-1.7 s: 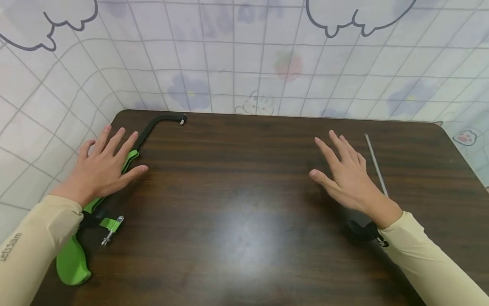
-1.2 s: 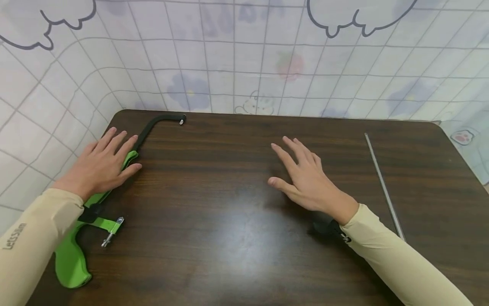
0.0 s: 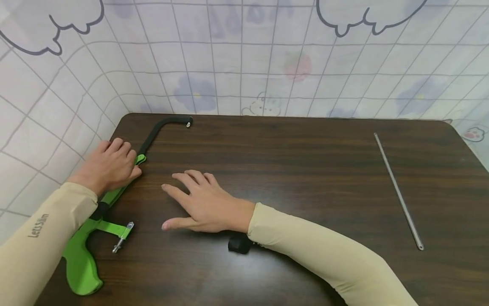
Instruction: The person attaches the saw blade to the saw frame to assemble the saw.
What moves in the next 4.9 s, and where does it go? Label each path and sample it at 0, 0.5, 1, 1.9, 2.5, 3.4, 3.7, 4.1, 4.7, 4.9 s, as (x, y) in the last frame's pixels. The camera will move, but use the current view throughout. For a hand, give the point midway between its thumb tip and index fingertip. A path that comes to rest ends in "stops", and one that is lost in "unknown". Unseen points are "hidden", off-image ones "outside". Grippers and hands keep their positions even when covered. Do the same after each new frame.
green and black hacksaw frame: (114, 195) (114, 195) (113, 194) (127, 198) (139, 202) (163, 211) (172, 213) (189, 214) (214, 214) (221, 213)
left hand: (139, 164) (138, 166) (138, 167) (147, 173) (153, 174) (170, 179) (178, 180) (192, 181) (213, 180) (219, 180)
right hand: (167, 203) (139, 224) (123, 240) (142, 238) (151, 237) (176, 244) (185, 246) (204, 247) (230, 245) (240, 245)

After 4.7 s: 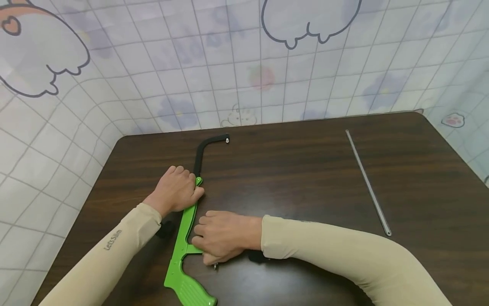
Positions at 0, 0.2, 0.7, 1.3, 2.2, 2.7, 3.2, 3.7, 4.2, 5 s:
green and black hacksaw frame: (189, 215) (195, 214) (215, 209) (234, 204) (241, 204) (242, 203) (243, 198) stops
left hand: (194, 187) (200, 186) (218, 182) (236, 178) (242, 178) (243, 177) (241, 177) (248, 191) (261, 203) (276, 219)
right hand: (208, 244) (217, 243) (238, 236) (258, 232) (267, 231) (267, 230) (279, 210) (303, 184) (325, 168) (338, 158)

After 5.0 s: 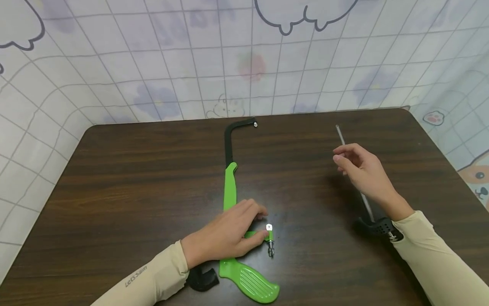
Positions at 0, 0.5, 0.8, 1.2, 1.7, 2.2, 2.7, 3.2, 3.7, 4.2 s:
thin silver saw blade: (356, 174) (356, 174) (356, 174) (356, 174) (356, 174) (353, 173) (354, 173) (355, 170) (350, 170) (345, 169)
left hand: (265, 220) (266, 224) (264, 225) (263, 226) (260, 236) stops
right hand: (330, 156) (335, 154) (340, 152) (340, 157) (348, 162) (355, 176) (356, 177) (356, 177) (353, 177) (344, 173)

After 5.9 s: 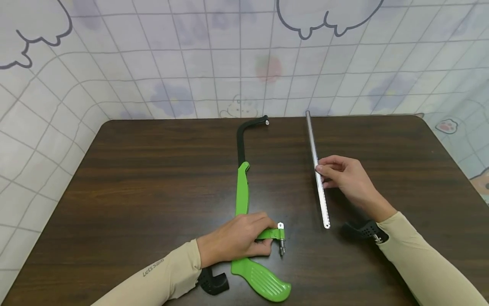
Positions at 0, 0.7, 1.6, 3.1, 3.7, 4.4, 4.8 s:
thin silver saw blade: (316, 167) (293, 168) (282, 171) (278, 172) (276, 170) stops
right hand: (314, 167) (291, 166) (280, 169) (278, 178) stops

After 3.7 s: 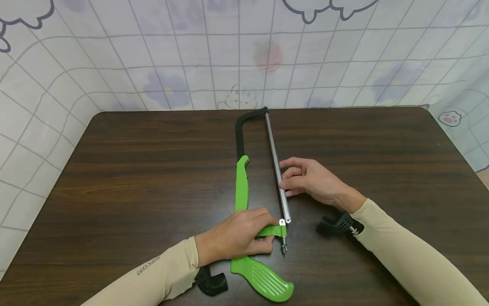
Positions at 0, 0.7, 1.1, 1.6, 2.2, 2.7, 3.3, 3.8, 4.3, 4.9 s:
right hand: (278, 174) (277, 174) (277, 174) (276, 175) (276, 177) (276, 177) (276, 177) (277, 178) (277, 178) (276, 184)

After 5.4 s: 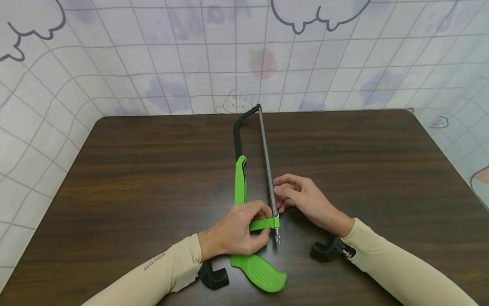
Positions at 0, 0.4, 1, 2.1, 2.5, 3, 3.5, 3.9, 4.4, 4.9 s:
right hand: (272, 185) (274, 188) (272, 194) (277, 231) (276, 232) (279, 235) (278, 237) stops

